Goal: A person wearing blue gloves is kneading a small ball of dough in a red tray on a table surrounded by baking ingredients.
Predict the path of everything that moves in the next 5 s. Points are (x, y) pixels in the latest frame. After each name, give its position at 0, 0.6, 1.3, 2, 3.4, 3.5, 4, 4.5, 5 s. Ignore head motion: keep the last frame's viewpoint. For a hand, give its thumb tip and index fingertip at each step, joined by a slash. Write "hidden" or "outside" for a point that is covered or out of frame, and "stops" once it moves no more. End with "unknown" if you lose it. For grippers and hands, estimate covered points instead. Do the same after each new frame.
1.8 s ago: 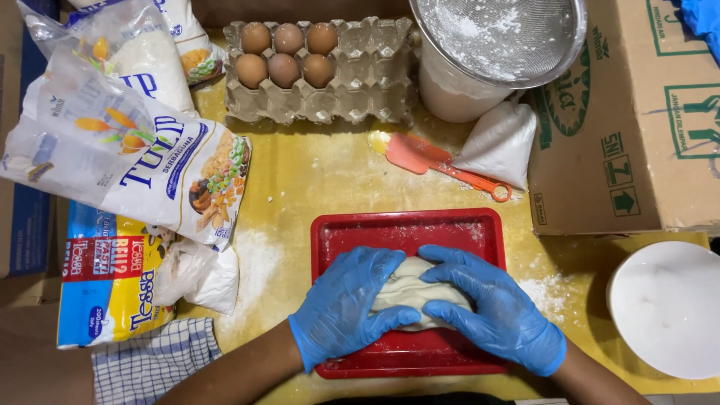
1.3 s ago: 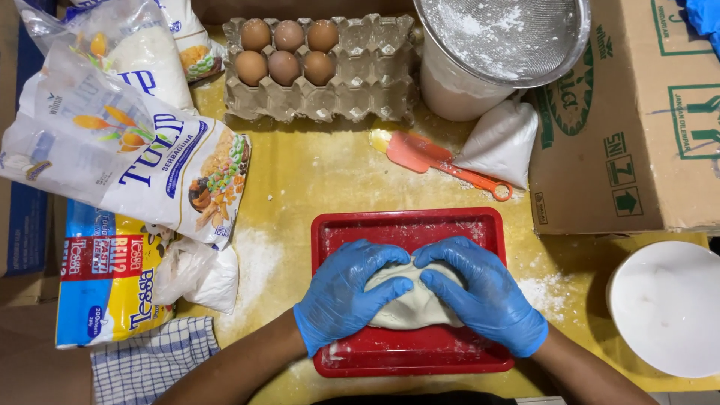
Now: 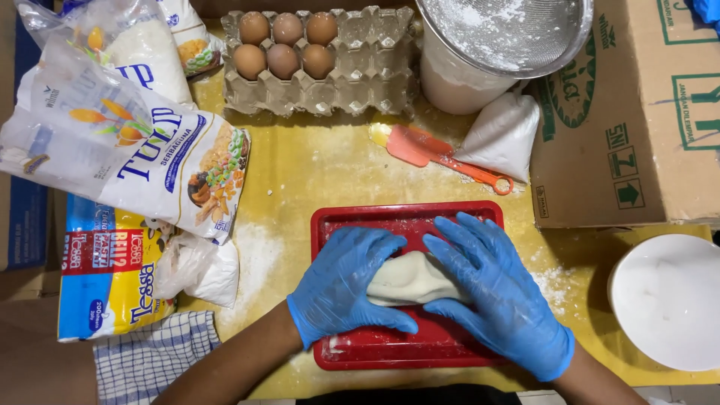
ball of white dough: (412, 279) (415, 263) (450, 357) (461, 306) (414, 301) (414, 298) (414, 292) (412, 294) (414, 286)
left hand: (414, 329)/(400, 255) (415, 284)/(405, 240) (467, 302)/(477, 320) (334, 288)/(364, 225) (385, 284)/(381, 297) (387, 281)/(380, 295) (415, 330)/(408, 292) (418, 317)/(395, 277) (431, 340)/(407, 266)
right hand: (424, 303)/(425, 246) (412, 285)/(419, 229) (490, 269)/(407, 273) (458, 337)/(474, 251) (430, 283)/(438, 305) (425, 291)/(427, 297) (423, 330)/(419, 287) (428, 327)/(434, 279) (413, 331)/(417, 271)

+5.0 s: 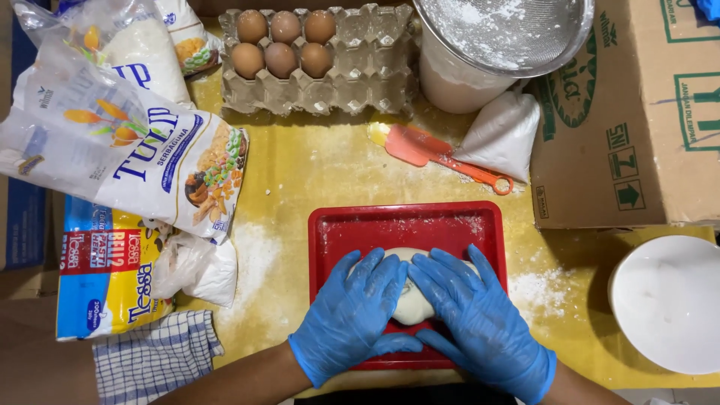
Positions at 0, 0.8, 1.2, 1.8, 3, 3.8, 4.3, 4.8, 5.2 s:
ball of white dough: (412, 287) (414, 287) (416, 287) (407, 289) (435, 325) (424, 304) (413, 285) (414, 290) (417, 291)
left hand: (428, 341)/(404, 266) (414, 313)/(400, 278) (412, 296)/(395, 286) (408, 268)/(410, 257) (418, 362)/(421, 287) (344, 263)/(340, 226) (424, 303)/(412, 288) (399, 301)/(394, 288) (393, 308)/(380, 295)
right hand: (410, 332)/(414, 271) (421, 304)/(412, 262) (420, 308)/(413, 274) (423, 292)/(421, 260) (485, 314)/(416, 242) (434, 320)/(455, 274) (399, 299)/(400, 269) (426, 289)/(428, 300) (435, 303)/(428, 295)

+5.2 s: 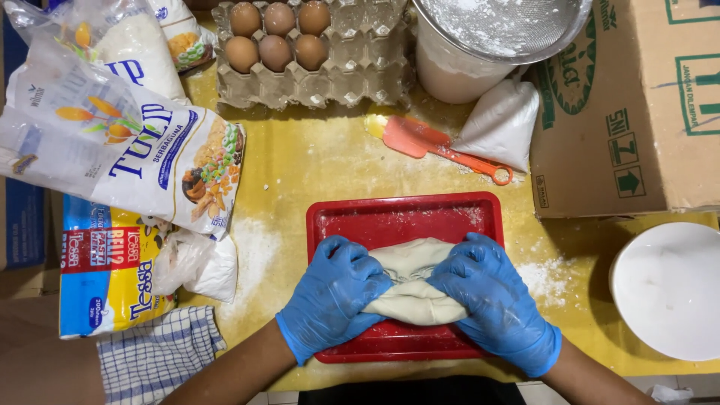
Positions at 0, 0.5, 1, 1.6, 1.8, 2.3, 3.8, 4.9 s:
ball of white dough: (415, 282) (412, 283) (411, 277) (410, 279) (410, 277) (418, 271) (468, 327) (403, 287)
left hand: (391, 300)/(378, 287) (409, 324)/(396, 241) (410, 282)/(395, 268) (419, 328)/(406, 259) (425, 341)/(406, 243) (429, 293)/(405, 256) (451, 384)/(442, 287) (418, 322)/(405, 270)
right hand: (433, 293)/(426, 285) (414, 339)/(430, 233) (413, 295)/(418, 256) (412, 329)/(405, 273) (411, 323)/(408, 252) (412, 290)/(415, 234) (439, 247)/(385, 237) (405, 308)/(407, 252)

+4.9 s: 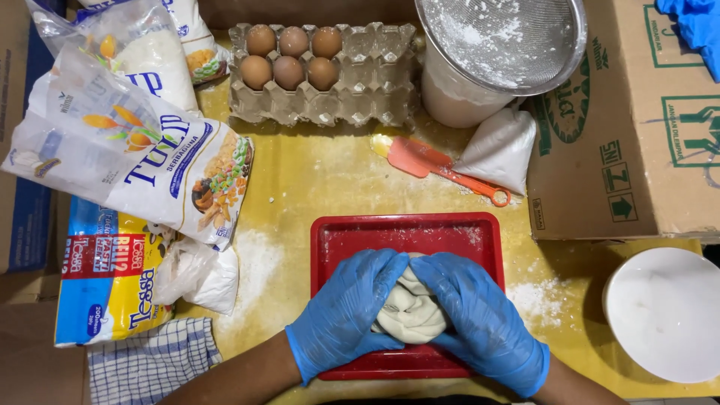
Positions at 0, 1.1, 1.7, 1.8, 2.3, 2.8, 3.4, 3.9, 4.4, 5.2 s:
ball of white dough: (409, 301) (418, 308) (414, 294) (416, 294) (414, 296) (417, 297) (415, 291) (448, 342) (461, 343) (406, 304)
left hand: (423, 337)/(412, 285) (412, 373)/(411, 287) (417, 304)/(411, 292) (416, 308)/(403, 297) (409, 285)/(404, 271) (407, 284)/(404, 266) (420, 333)/(410, 264) (429, 387)/(435, 310) (458, 384)/(455, 313) (406, 358)/(393, 263)
right hand: (411, 323)/(415, 267) (422, 347)/(448, 286) (419, 316)/(425, 288) (417, 319)/(433, 268) (414, 298)/(425, 273) (419, 306)/(425, 261) (407, 317)/(418, 252) (505, 309)/(433, 278) (432, 247)/(423, 258) (409, 338)/(417, 274)

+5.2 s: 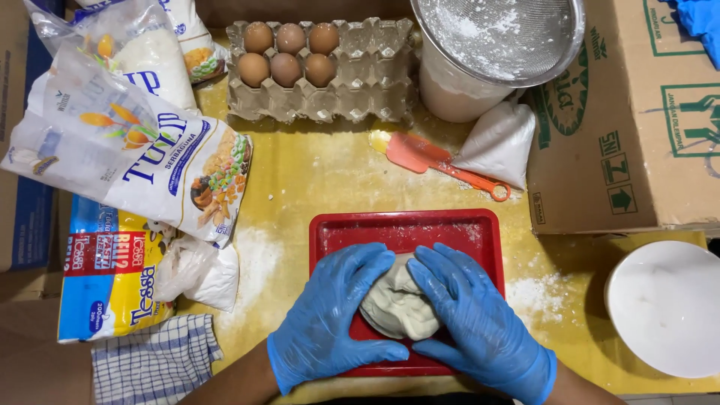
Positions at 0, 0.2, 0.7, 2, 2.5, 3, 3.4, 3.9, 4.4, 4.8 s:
ball of white dough: (402, 299) (409, 296) (416, 301) (409, 290) (407, 292) (410, 296) (408, 297) (408, 298) (410, 303) (412, 306)
left hand: (403, 353)/(389, 258) (419, 342)/(410, 266) (408, 312)/(404, 293) (409, 318)/(390, 279) (411, 302)/(395, 268) (403, 293)/(388, 287) (397, 356)/(412, 270) (394, 322)/(404, 270) (395, 327)/(398, 269) (397, 356)/(404, 273)
right hand: (406, 332)/(413, 268) (411, 323)/(417, 267) (426, 308)/(422, 287) (415, 307)/(420, 256) (411, 296)/(411, 268) (418, 283)/(412, 270) (411, 308)/(412, 265) (412, 324)/(414, 283) (422, 323)/(418, 286) (422, 327)/(418, 278)

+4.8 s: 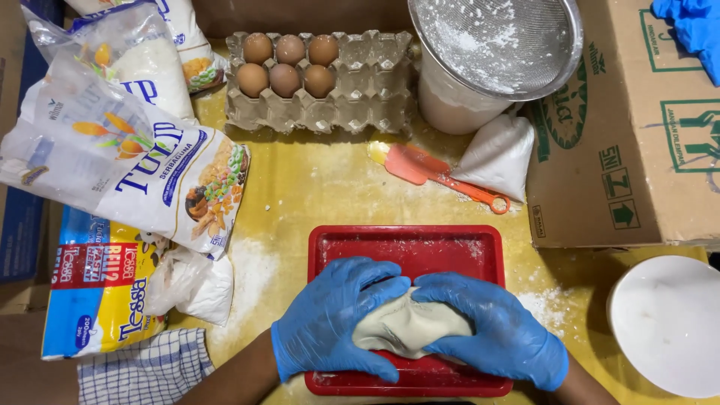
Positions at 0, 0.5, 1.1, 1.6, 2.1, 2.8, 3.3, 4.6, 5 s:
ball of white dough: (411, 323) (411, 297) (414, 292) (406, 301) (418, 297) (468, 393) (435, 348) (422, 318) (419, 313)
left hand: (395, 375)/(403, 288) (390, 315)/(391, 269) (404, 310)/(399, 258) (405, 322)/(399, 275) (429, 309)/(401, 281) (433, 376)/(454, 355) (390, 299)/(404, 276) (410, 317)/(393, 319) (406, 365)/(410, 279)
right hand: (422, 345)/(417, 293) (434, 303)/(431, 267) (420, 310)/(424, 262) (421, 330)/(420, 274) (409, 327)/(416, 278) (494, 280)/(422, 275) (437, 401)/(424, 289) (425, 317)/(438, 325) (413, 370)/(433, 276)

